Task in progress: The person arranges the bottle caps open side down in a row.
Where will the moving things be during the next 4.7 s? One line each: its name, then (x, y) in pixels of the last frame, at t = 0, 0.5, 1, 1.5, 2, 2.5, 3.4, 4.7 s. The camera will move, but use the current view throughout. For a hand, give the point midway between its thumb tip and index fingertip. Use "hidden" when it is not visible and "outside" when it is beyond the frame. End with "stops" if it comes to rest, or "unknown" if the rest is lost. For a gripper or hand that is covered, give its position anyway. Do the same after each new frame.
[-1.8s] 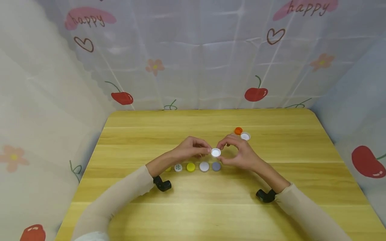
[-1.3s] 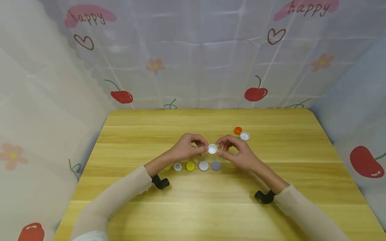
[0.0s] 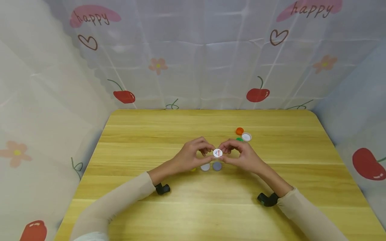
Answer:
small white bottle cap with red print: (218, 153) (228, 164) stops
green bottle cap: (239, 139) (239, 139) (239, 139) (239, 139) (239, 139) (241, 142) (224, 155) (215, 156)
left hand: (217, 156) (227, 166) (228, 169) (229, 169) (235, 145) (240, 142) (224, 157) (213, 156)
right hand: (222, 156) (232, 166) (231, 169) (232, 167) (246, 147) (243, 144) (228, 158) (221, 157)

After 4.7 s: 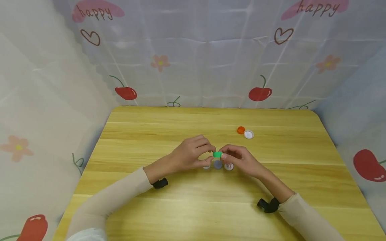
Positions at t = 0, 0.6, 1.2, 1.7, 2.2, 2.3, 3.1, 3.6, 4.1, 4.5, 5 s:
green bottle cap: (217, 155) (220, 157) (225, 157) (241, 163) (242, 165) stops
orange bottle cap: (241, 130) (241, 130) (241, 130) (241, 130) (241, 130) (241, 130) (241, 130) (241, 130) (240, 133) (232, 146) (226, 152)
left hand: (215, 155) (218, 157) (224, 159) (239, 164) (241, 166) (241, 167) (237, 131) (241, 131) (241, 134) (232, 147) (224, 153)
right hand: (222, 156) (224, 158) (229, 160) (243, 166) (243, 168) (244, 168) (250, 133) (245, 132) (243, 135) (236, 149) (230, 155)

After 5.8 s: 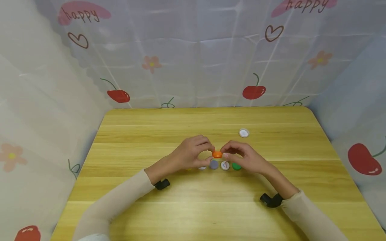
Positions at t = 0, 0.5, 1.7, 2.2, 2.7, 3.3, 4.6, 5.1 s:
orange bottle cap: (217, 155) (221, 158) (243, 163) (250, 164) stops
large white bottle cap: (244, 133) (244, 133) (244, 133) (244, 133) (244, 133) (245, 133) (229, 149) (225, 154)
left hand: (215, 156) (219, 158) (241, 164) (247, 164) (244, 156) (243, 133) (229, 150) (224, 156)
right hand: (224, 156) (225, 157) (247, 164) (251, 165) (255, 158) (248, 135) (232, 151) (227, 157)

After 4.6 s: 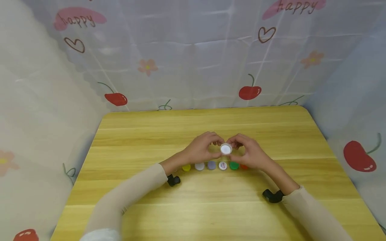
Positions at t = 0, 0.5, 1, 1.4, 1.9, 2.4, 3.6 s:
large white bottle cap: (226, 149) (222, 154) (221, 155) (218, 153) (215, 150) (218, 151) (256, 163)
left hand: (226, 150) (221, 156) (217, 156) (214, 154) (210, 151) (215, 154) (255, 163)
right hand: (229, 151) (224, 156) (224, 157) (223, 155) (221, 152) (223, 152) (260, 165)

